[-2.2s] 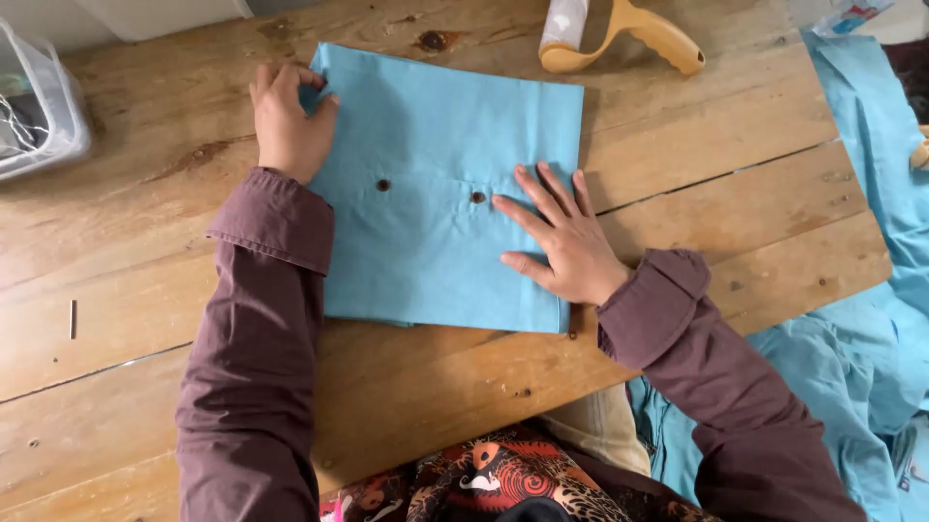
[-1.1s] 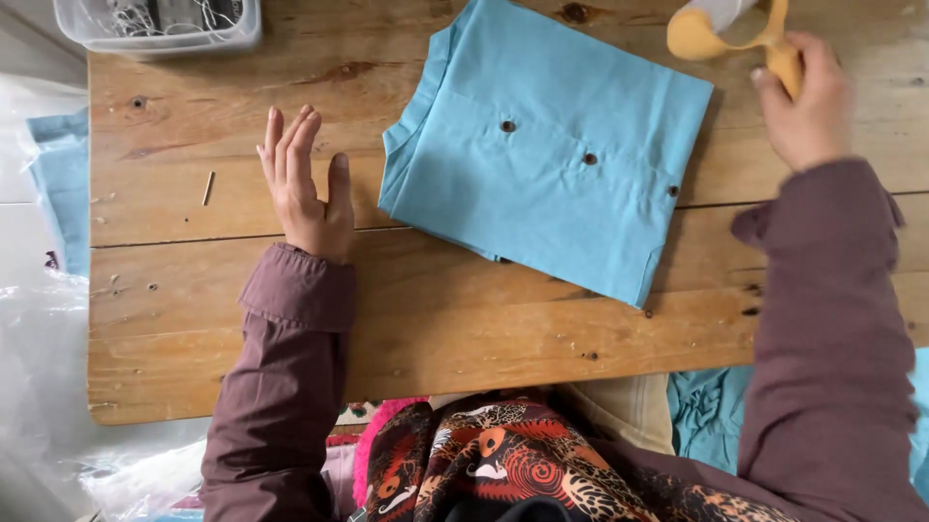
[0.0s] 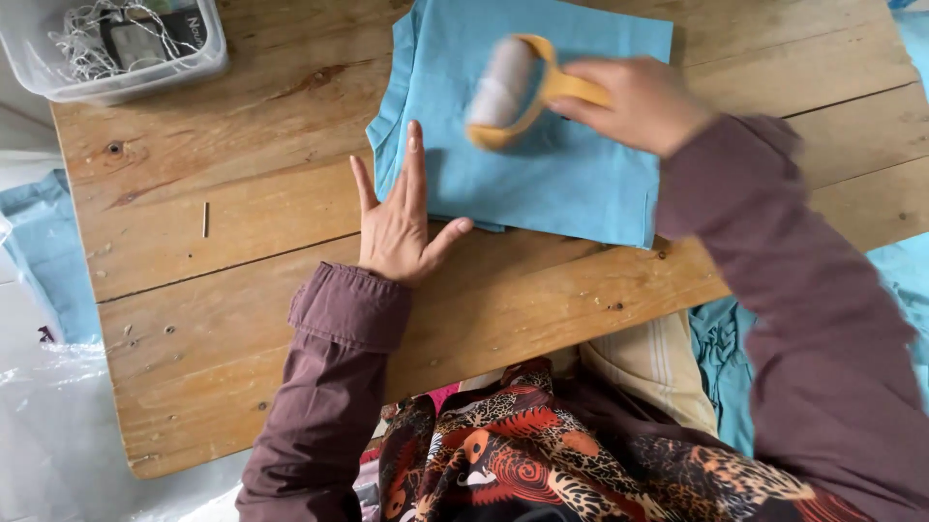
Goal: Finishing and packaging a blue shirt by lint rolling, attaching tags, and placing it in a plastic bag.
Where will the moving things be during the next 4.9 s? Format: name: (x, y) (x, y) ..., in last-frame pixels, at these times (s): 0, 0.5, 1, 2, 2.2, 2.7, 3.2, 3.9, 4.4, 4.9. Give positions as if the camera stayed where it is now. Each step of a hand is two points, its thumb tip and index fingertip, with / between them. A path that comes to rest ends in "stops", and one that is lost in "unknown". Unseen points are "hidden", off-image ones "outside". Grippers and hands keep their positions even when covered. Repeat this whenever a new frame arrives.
folded light blue shirt: (523, 123) (523, 123) (523, 123) (523, 123) (523, 123) (536, 153) (552, 144) (461, 320) (521, 186) (571, 153)
yellow-handled lint roller: (534, 90) (554, 15) (580, 19) (766, 143) (800, 140) (819, 148) stops
left hand: (470, 220)/(413, 135) (472, 219)/(437, 150) (481, 218)/(446, 152) (585, 208)/(557, 143) (603, 212)/(578, 148) (500, 158)/(476, 137) (497, 109)/(477, 83) (281, 260)/(311, 229) (437, 203)/(408, 167) (437, 151)/(393, 108)
right hand: (558, 106)/(566, 71) (561, 17)/outside (640, 38)/(652, 16) (815, 185)/(838, 163) (806, 175)/(853, 147) (628, 140)/(645, 130) (610, 233)/(585, 208) (494, 479)/(474, 461) (587, 229)/(579, 169) (681, 234)/(688, 186)

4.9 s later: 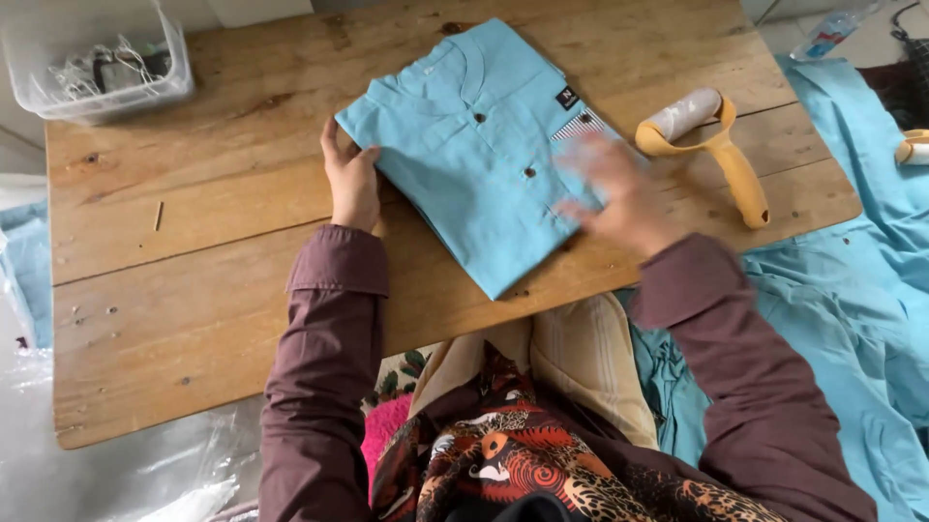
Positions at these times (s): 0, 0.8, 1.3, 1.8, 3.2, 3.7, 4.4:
folded light blue shirt: (486, 152) (468, 133) (468, 133) (468, 133) (468, 133) (468, 133) (437, 135)
yellow-handled lint roller: (704, 138) (458, 133) (471, 141) (418, 171) (604, 100) (605, 143) (662, 102)
left hand: (372, 151)/(335, 117) (301, 118)/(241, 103) (280, 126)/(223, 114) (276, 133)/(228, 110) (524, 211)/(511, 141) (518, 223)/(515, 153) (474, 238)/(458, 169)
right hand: (566, 203)/(563, 160) (477, 147)/(475, 112) (488, 157)/(482, 120) (447, 183)/(438, 149) (618, 119)/(627, 91) (627, 161)/(633, 132) (482, 204)/(477, 156)

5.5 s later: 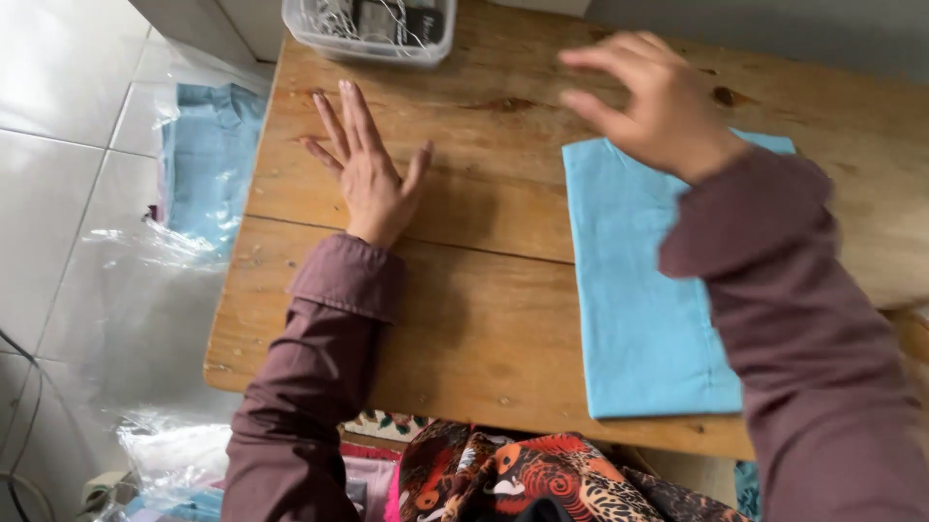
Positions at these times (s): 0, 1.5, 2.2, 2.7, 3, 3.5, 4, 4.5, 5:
black hang tag with string: hidden outside (619, 103) (662, 174) (662, 174) (662, 174) (662, 174) (662, 174) hidden
white tag string: hidden (377, 42) (377, 42) (377, 57) (379, 58) (397, 41) (397, 41) hidden hidden
left hand: (431, 144)/(354, 92) (454, 156)/(389, 92) (454, 161)/(387, 100) (454, 156)/(380, 102) (452, 157)/(378, 101) (453, 161)/(377, 96) (457, 156)/(385, 99) (457, 156)/(385, 94) (448, 165)/(387, 103)
right hand: (572, 101)/(570, 63) outside (491, 70)/(485, 33) (411, 45)/(406, 37) (407, 43)/(405, 39) unknown

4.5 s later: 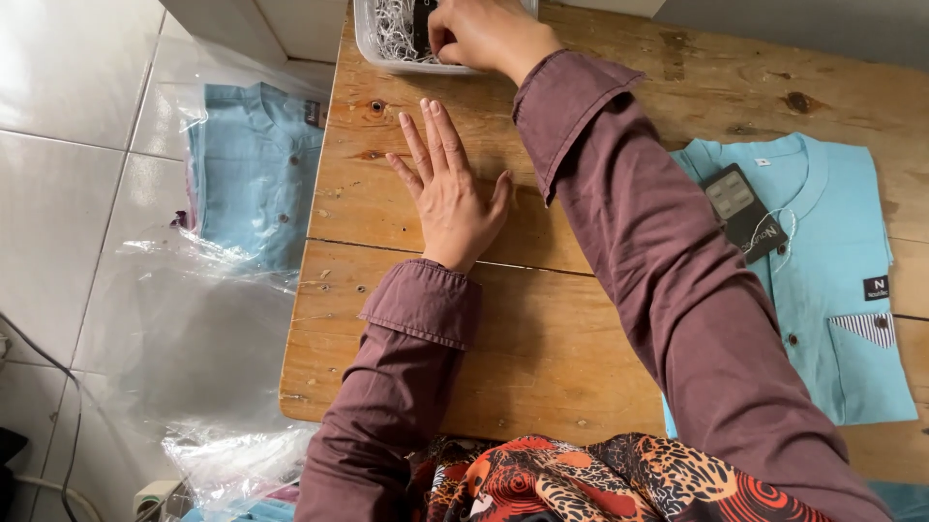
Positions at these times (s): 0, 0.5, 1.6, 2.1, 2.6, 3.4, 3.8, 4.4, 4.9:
black hang tag with string: (743, 213) hidden (753, 273) (732, 249) (732, 249) (733, 245) (730, 274) (718, 256) (705, 239)
left hand: (507, 174)/(436, 110) (495, 182)/(435, 119) (763, 252)/(761, 243) unknown
right hand: (445, 55)/(443, 51) (624, 61)/(619, 47) (838, 383)/(834, 379) (849, 385)/(843, 382) (836, 362)/(843, 352) (902, 379)/(923, 381) (913, 411)/outside (873, 358)/(874, 353) (829, 327)/(847, 317)

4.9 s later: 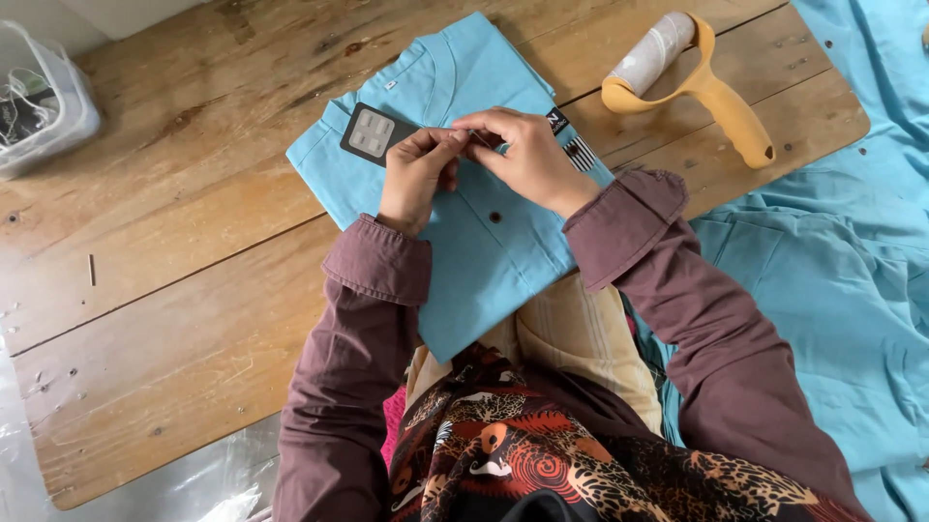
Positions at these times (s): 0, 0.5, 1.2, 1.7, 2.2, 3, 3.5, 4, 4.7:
black hang tag with string: (377, 136) (375, 139) (396, 154) (395, 158) (395, 159) (395, 154) stops
left hand: (460, 134)/(463, 145) (453, 130)/(456, 135) (374, 92)/(362, 78) (398, 101)/(369, 45) (396, 99)/(373, 51) (396, 100)/(373, 49) (399, 100)/(371, 48) (394, 92)/(372, 51) (392, 96)/(369, 52)
right hand: (465, 144)/(455, 128) (471, 134)/(465, 131) (408, 65)/(408, 65) (409, 70)/(408, 67) (409, 72)/(409, 69) (405, 78)/(404, 74) stops

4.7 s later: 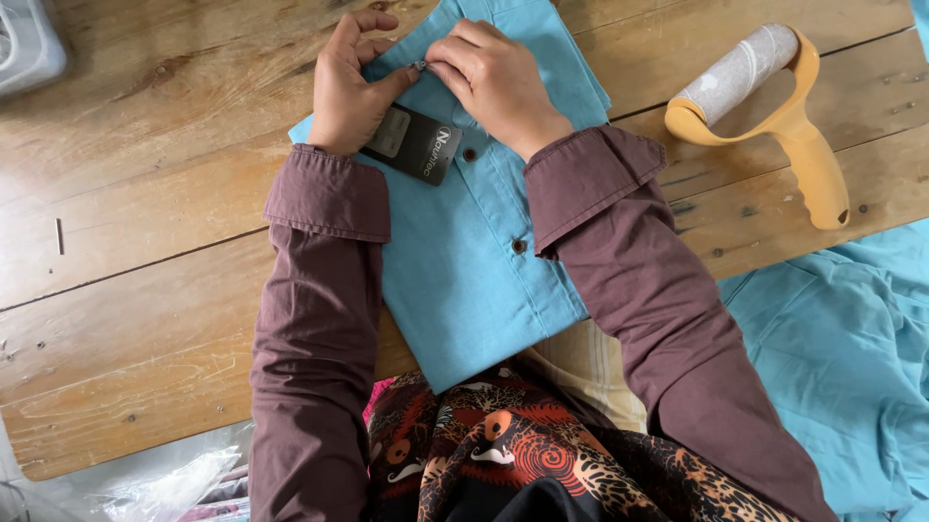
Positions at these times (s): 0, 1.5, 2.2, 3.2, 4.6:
small thin stick: (58, 236) (31, 237) (75, 230) hidden hidden
left hand: (414, 77)/(392, 22) (412, 59)/(390, 17) (416, 57)/(391, 15) (410, 90)/(389, 48) (400, 102)/(383, 62)
right hand: (434, 60)/(432, 63) (53, 209)/(62, 211) (113, 213)/(109, 203) (429, 77)/(424, 70) (429, 79)/(423, 80)

